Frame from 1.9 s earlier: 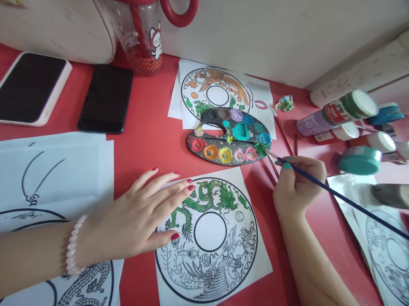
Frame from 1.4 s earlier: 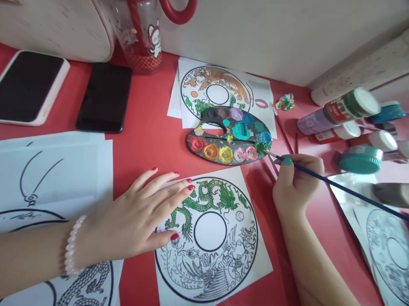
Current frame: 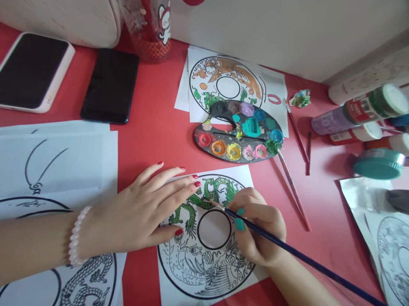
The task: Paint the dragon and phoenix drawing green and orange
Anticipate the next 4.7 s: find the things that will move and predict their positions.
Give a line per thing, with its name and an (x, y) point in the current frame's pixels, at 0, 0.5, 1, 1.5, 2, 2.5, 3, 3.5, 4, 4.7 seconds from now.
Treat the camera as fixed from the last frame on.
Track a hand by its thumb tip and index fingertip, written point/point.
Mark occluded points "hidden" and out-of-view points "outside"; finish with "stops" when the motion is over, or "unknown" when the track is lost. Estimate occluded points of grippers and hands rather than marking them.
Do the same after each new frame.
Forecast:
blue paintbrush: (293, 252) (287, 249) (277, 248) (285, 246) (282, 246) (283, 248) (277, 248) (274, 248) (254, 249) (252, 249)
right hand: (238, 219)/(242, 221) (235, 217)/(238, 219) (231, 219)/(233, 220) (237, 219)/(240, 221) (236, 219)/(237, 221) (236, 220)/(237, 223) (236, 221)/(236, 225) (236, 225)/(237, 228) (221, 226)/(218, 228) (220, 229)/(216, 230)

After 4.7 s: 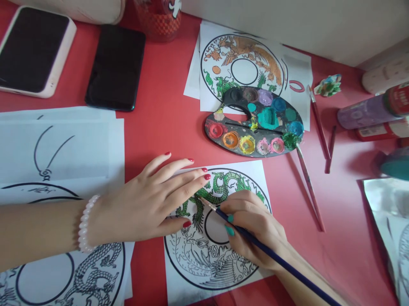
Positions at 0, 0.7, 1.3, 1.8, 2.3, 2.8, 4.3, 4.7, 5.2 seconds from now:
blue paintbrush: (268, 251) (271, 249) (259, 249) (260, 247) (263, 248) (259, 255) (248, 251) (265, 245) (345, 294)
right hand: (231, 226)/(227, 227) (233, 223)/(230, 227) (224, 222)/(221, 224) (228, 222)/(223, 225) (226, 221)/(224, 225) (222, 226)/(218, 230) (222, 234)/(220, 238) (237, 228)/(236, 235) (253, 206)/(262, 218)

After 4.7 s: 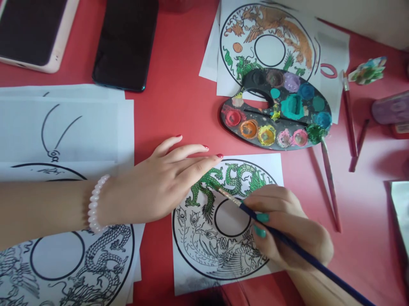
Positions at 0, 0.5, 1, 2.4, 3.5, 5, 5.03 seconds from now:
blue paintbrush: (291, 244) (392, 305) (359, 267) (323, 251) (302, 245) outside outside
left hand: (188, 177)/(216, 161) (190, 178)/(220, 163) (194, 177)/(225, 163) (187, 244)/(172, 246) (187, 243)/(171, 245) (187, 248)/(168, 248) (187, 248)/(168, 249)
right hand: (256, 222)/(255, 230) (274, 201)/(290, 214) (254, 228)/(262, 242) (255, 227)/(266, 241) (246, 223)/(259, 234) (346, 174)/(352, 173) (351, 172)/(357, 169)

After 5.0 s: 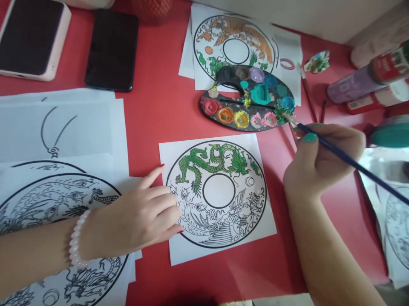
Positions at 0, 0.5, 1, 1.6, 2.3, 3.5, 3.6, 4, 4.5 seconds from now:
blue paintbrush: (348, 160) (350, 149) (320, 177) (267, 224) (260, 221) (260, 226) (258, 229) (262, 232) (284, 251)
left hand: (181, 220)/(165, 224) (182, 221)/(165, 223) (181, 219)/(166, 220) (181, 218)/(166, 220) (178, 213)/(164, 220) (181, 214)/(166, 220) (180, 215)/(166, 220) (180, 217)/(168, 219) (181, 221)/(169, 220)

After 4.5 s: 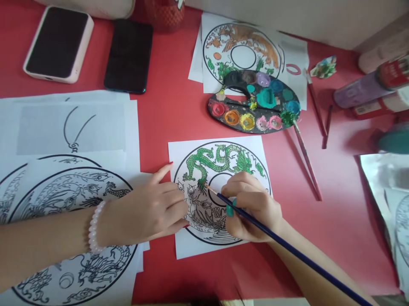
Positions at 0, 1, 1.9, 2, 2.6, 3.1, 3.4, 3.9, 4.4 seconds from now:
blue paintbrush: (288, 246) (302, 222) (304, 201) (377, 206) (352, 174) (334, 159) (333, 162) (310, 191) (303, 188)
left hand: (188, 216)/(176, 215) (189, 221)/(176, 215) (185, 223)/(175, 219) (186, 222)/(175, 218) (187, 221)/(172, 218) (183, 212)/(169, 215) (180, 207)/(167, 215) (180, 206)/(166, 215) (180, 201)/(163, 209)
right hand: (231, 206)/(234, 213) (237, 202)/(245, 209) (249, 187)/(257, 188) (298, 169)/(314, 170) (353, 148)/(328, 150) (330, 141)/(313, 144) (323, 140)/(309, 139) (264, 157)/(268, 170) (261, 158)/(265, 170)

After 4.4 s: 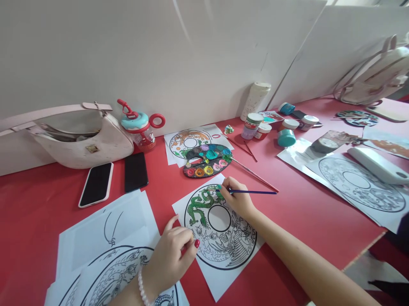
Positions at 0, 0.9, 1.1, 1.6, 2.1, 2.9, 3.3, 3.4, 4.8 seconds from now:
left hand: (193, 239)/(185, 252) (193, 236)/(184, 250) (193, 237)/(185, 252) (194, 237)/(186, 254) (195, 237)/(186, 252) (195, 237)/(185, 251) (195, 237)/(186, 253) (195, 237)/(186, 252) (203, 242)/(199, 231)

